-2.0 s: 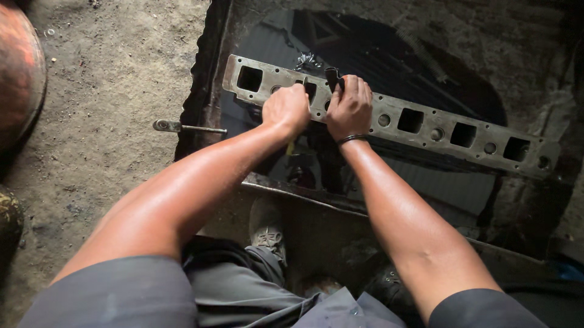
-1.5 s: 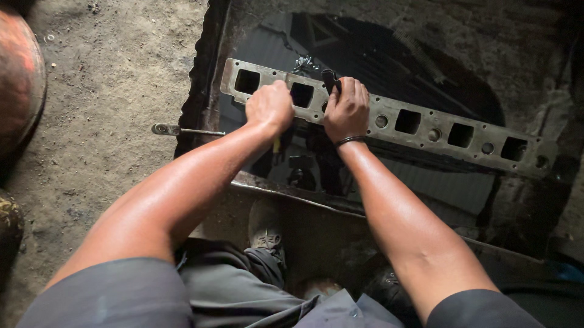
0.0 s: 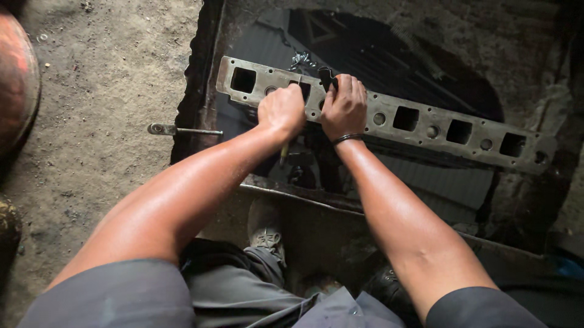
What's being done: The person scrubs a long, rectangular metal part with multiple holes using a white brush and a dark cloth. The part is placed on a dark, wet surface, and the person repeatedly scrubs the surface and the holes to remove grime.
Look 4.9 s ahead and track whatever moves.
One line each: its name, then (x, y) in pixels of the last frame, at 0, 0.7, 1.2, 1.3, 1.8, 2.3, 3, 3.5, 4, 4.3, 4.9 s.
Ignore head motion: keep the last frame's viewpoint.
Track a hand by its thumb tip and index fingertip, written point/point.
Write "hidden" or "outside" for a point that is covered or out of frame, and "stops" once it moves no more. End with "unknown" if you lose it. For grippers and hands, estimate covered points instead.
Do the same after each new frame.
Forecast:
yellow-handled scraping tool: (291, 120) (281, 114) (286, 120) (284, 119) (273, 111) (272, 111) (272, 111) (278, 117) (277, 115) (267, 108) (285, 119)
left hand: (290, 101)/(289, 101) (282, 93)/(281, 96) (288, 97)/(288, 99) (284, 95)/(283, 98) (274, 92)/(273, 94) (272, 90)/(271, 93) (274, 91)/(273, 96) (278, 95)/(279, 99) (280, 97)/(279, 97) (273, 90)/(272, 94) (287, 96)/(287, 100)

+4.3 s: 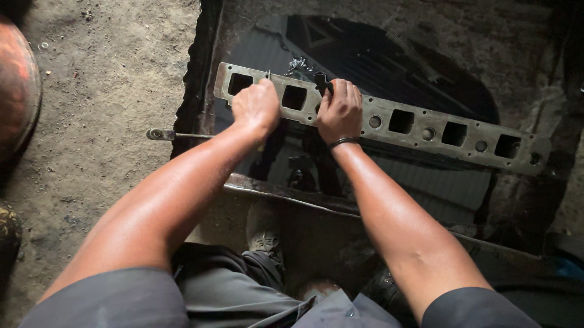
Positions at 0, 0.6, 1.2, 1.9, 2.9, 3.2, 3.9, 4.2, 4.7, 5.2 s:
yellow-handled scraping tool: (265, 112) (282, 123) (272, 119) (263, 113) hidden hidden hidden (246, 167) (246, 167) hidden
dark wet cloth: hidden hidden hidden hidden hidden (350, 171) (319, 157) (339, 96) (416, 179) (343, 150)
left hand: (270, 95)/(269, 98) (284, 100)/(284, 104) (273, 99)/(272, 100) (267, 97)/(267, 101) (266, 160)/(262, 161) (268, 166)/(262, 163) (298, 165)/(302, 165) (315, 116)/(316, 115) (302, 146)/(323, 97) (308, 134)/(309, 95)
right hand: (328, 92)/(332, 86) (328, 93)/(332, 86) (328, 93)/(332, 85) (329, 93)/(333, 87) (338, 140)/(338, 134) (355, 174)/(355, 167) (324, 140)/(316, 142) (339, 105)/(329, 101) (396, 179)/(402, 176) (349, 136)/(338, 139)

